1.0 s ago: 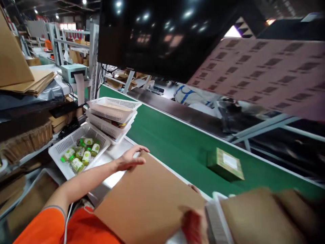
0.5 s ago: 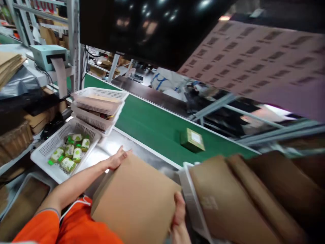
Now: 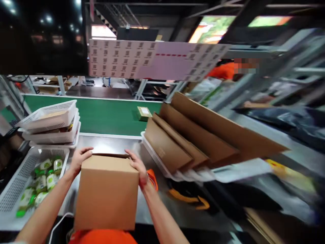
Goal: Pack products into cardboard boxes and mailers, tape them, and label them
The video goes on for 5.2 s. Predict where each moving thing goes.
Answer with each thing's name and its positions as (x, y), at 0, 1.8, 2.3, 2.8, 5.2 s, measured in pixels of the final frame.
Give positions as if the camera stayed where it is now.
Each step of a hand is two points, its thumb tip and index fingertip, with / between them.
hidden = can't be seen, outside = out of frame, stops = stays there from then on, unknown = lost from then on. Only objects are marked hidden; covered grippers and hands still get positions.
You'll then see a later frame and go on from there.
brown cardboard box: (108, 192) (107, 185) (104, 182) stops
orange tape dispenser: (152, 180) (113, 175) (111, 176) (111, 175) (193, 200)
left hand: (92, 149)/(94, 148) (98, 168)/(99, 165) (103, 167)/(104, 170) (109, 168)/(107, 173) (93, 155)/(87, 166)

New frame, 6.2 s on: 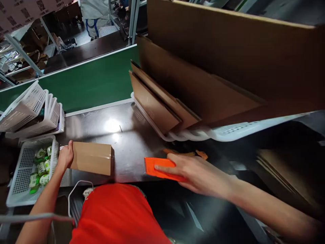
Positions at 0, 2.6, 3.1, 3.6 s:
green-lidded jar: (41, 187) (41, 187) (41, 187) (42, 174)
left hand: (71, 141)/(72, 152) (56, 167)/(58, 156) (53, 183)/(56, 175) (36, 182)/(40, 171)

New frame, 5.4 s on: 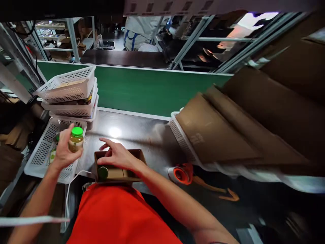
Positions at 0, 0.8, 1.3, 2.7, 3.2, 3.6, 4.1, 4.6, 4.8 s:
green-lidded jar: hidden (67, 149) (70, 143) (113, 173) stops
green-lidded jar: (53, 158) (53, 158) hidden (104, 146) (108, 152) (110, 157) (113, 162) stops
green-lidded jar: (74, 138) (74, 138) (74, 138) (74, 138) (75, 136) (87, 135) (126, 164) (124, 171) (123, 173)
green-lidded jar: (62, 136) (62, 136) (62, 136) (62, 136) (62, 136) (62, 136) (62, 136) (66, 131) (88, 136)

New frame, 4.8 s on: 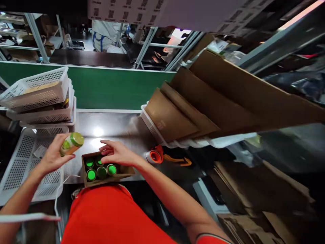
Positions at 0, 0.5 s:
green-lidded jar: (71, 144) (114, 147)
left hand: (73, 154)/(71, 137) (112, 160)/(113, 147)
right hand: (101, 163)/(98, 145) (114, 155)/(117, 142)

